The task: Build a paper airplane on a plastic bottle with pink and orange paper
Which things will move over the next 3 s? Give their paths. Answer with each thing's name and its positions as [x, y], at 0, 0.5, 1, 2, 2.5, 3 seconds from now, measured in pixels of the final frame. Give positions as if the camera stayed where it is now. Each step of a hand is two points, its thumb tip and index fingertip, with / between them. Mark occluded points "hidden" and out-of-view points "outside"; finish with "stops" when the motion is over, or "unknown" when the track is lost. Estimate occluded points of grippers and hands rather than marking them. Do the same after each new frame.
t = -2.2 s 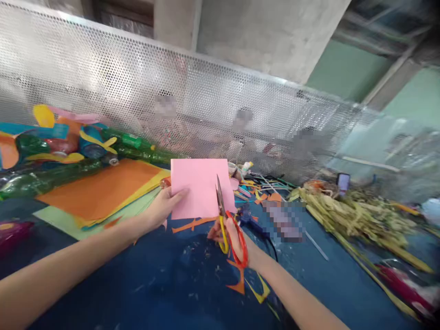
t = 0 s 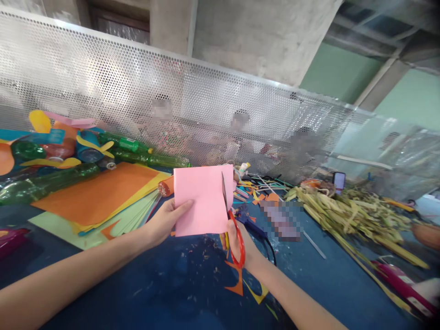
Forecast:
pink paper sheet: [201, 200] [201, 201] [200, 201] [196, 213] [198, 219] [200, 220]
left hand: [193, 202]/[198, 200] [193, 202]/[198, 199] [194, 202]/[199, 200] [192, 203]/[196, 202] [194, 206]/[200, 208] [195, 208]/[200, 212]
right hand: [227, 220]/[226, 244] [226, 220]/[224, 237] [224, 220]/[225, 236] [227, 219]/[208, 213] [227, 219]/[211, 210] unknown

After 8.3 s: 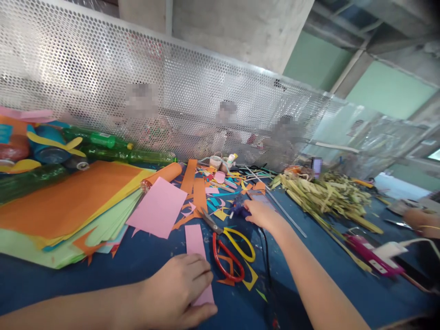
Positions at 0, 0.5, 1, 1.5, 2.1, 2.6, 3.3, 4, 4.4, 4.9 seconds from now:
pink paper strip: [198, 259] [196, 258] [199, 271] stops
pink pen: hidden [229, 184] [228, 182] [207, 219] [216, 232] [213, 235] [212, 236] [212, 236] [213, 236] [227, 212]
left hand: [216, 310]/[216, 287] [214, 303]/[209, 289] [203, 256]/[205, 261] [195, 230]/[201, 238] [198, 241]/[203, 247] [195, 246]/[203, 249] [199, 243]/[205, 247] [201, 243]/[200, 252] [201, 241]/[199, 253] [197, 255]/[198, 260]
right hand: [249, 220]/[247, 213] [230, 185]/[231, 181] [233, 177]/[234, 178] [213, 208]/[211, 215] [203, 229]/[207, 235] [197, 237]/[207, 239] [198, 238]/[207, 238] [198, 233]/[206, 238] [201, 231]/[207, 238] [230, 197]/[233, 209]

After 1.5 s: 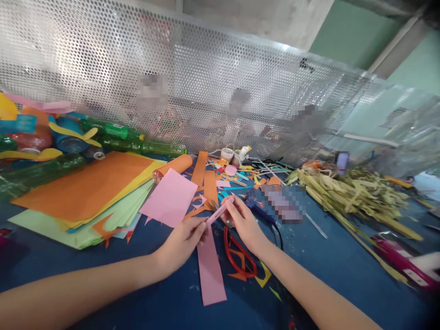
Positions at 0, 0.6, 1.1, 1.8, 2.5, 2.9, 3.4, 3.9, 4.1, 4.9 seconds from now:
red and yellow scissors: [237, 246] [237, 246] [237, 246] [237, 246] [237, 246] [237, 246] [237, 246] [232, 237] [230, 233] [227, 205]
pink pen: [219, 212] [229, 226] [225, 229] [225, 230] [224, 230] [225, 230] [240, 206] [239, 228] [237, 225] [220, 225]
left hand: [206, 222]/[212, 231] [210, 234]/[214, 240] [207, 239]/[214, 242] [210, 236]/[216, 240] [213, 236]/[211, 245] [213, 234]/[210, 246] [209, 247]/[209, 252] [215, 270]/[213, 261] [214, 271]/[214, 260] [220, 303]/[220, 259]
right hand: [226, 201]/[224, 209] [214, 222]/[219, 228] [209, 230]/[219, 233] [210, 231]/[219, 232] [210, 226]/[218, 232] [212, 225]/[219, 231] [244, 191]/[248, 203] [241, 245]/[234, 233] [236, 236]/[233, 228] [211, 219]/[211, 224]

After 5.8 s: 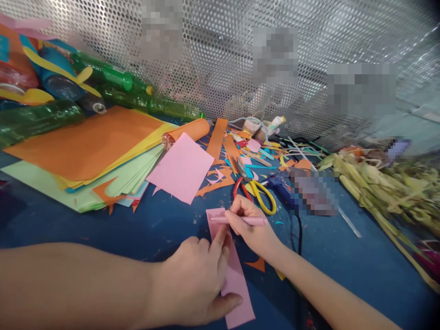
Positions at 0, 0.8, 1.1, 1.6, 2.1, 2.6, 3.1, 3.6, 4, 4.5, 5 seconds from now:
pink paper strip: [230, 265] [232, 266] [232, 266] [232, 267] [233, 267] [233, 259] [221, 247] [234, 259] stops
pink pen: [239, 220] [243, 219] [250, 219] [253, 222] [261, 208] [260, 210] [260, 211] [249, 216] [243, 216] stops
left hand: [239, 301]/[228, 246] [237, 295]/[229, 244] [237, 297]/[228, 245] [237, 295]/[229, 243] [238, 298]/[231, 244] outside/[239, 264] outside/[222, 267] [241, 305]/[225, 241] [239, 310]/[226, 246] stops
right hand: [227, 211]/[236, 221] [233, 208]/[242, 218] [238, 209]/[249, 219] [240, 211]/[252, 221] [259, 191]/[252, 206] [255, 193]/[249, 207] [252, 195]/[251, 209] [236, 206]/[245, 212] [231, 209]/[240, 218] [225, 215]/[233, 221] [227, 210]/[235, 217]

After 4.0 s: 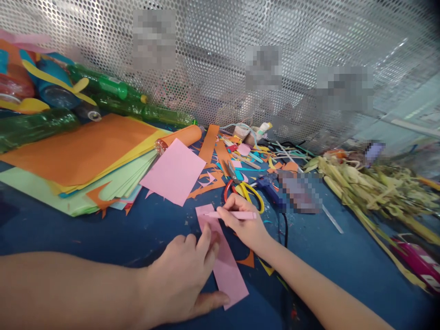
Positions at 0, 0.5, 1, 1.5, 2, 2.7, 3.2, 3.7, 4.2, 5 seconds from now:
pink paper strip: [222, 256] [220, 255] [220, 256] [220, 256] [220, 256] [219, 260] [214, 262] stops
pink pen: [230, 214] [227, 219] [228, 216] [236, 212] [239, 213] [241, 203] stops
left hand: [226, 302]/[216, 244] [226, 302]/[215, 244] [224, 302]/[214, 245] [223, 301]/[214, 244] [223, 301]/[215, 243] [224, 288]/[225, 233] [202, 199]/[210, 185] [207, 199]/[209, 197] [203, 195]/[210, 188] [203, 194]/[208, 190]
right hand: [219, 208]/[228, 216] [214, 214]/[221, 220] [216, 210]/[223, 216] [226, 206]/[235, 214] [228, 206]/[238, 215] [232, 195]/[232, 199] [238, 199]/[237, 205] [243, 195]/[244, 206] stops

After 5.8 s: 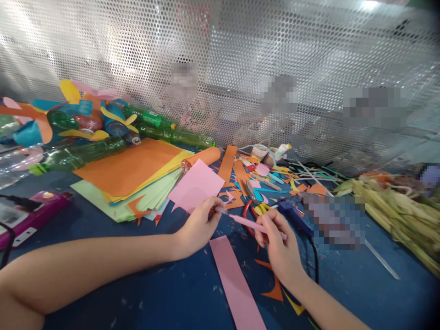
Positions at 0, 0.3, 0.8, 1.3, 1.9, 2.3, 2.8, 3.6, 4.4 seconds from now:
pink paper strip: [234, 283] [234, 283] [234, 283] [234, 283] [234, 283] [234, 283] [234, 283] [244, 284] [227, 217]
red and yellow scissors: [253, 204] [253, 204] [253, 204] [253, 204] [253, 204] [253, 204] [253, 204] [261, 215] [277, 219]
pink pen: [257, 226] [255, 225] [251, 216] [243, 218] [231, 234] [233, 236] [275, 193] [269, 189] [269, 189]
clear pen cap: [221, 210] [222, 211] [225, 207] [219, 213] [205, 233] [206, 233] hidden hidden hidden
left hand: [219, 212]/[225, 211] [220, 213]/[227, 211] [222, 205]/[225, 201] [220, 200]/[225, 208] [210, 192]/[225, 207] [210, 191]/[225, 208] [236, 224]/[242, 232] [239, 273]/[242, 267] [234, 204]/[235, 196]
right hand: [264, 215]/[265, 232] [259, 215]/[261, 230] [254, 213]/[252, 212] [255, 215]/[250, 217] [239, 233]/[228, 231] [240, 234]/[228, 234] [268, 202]/[264, 190] [259, 216]/[264, 208] [264, 225]/[247, 219]

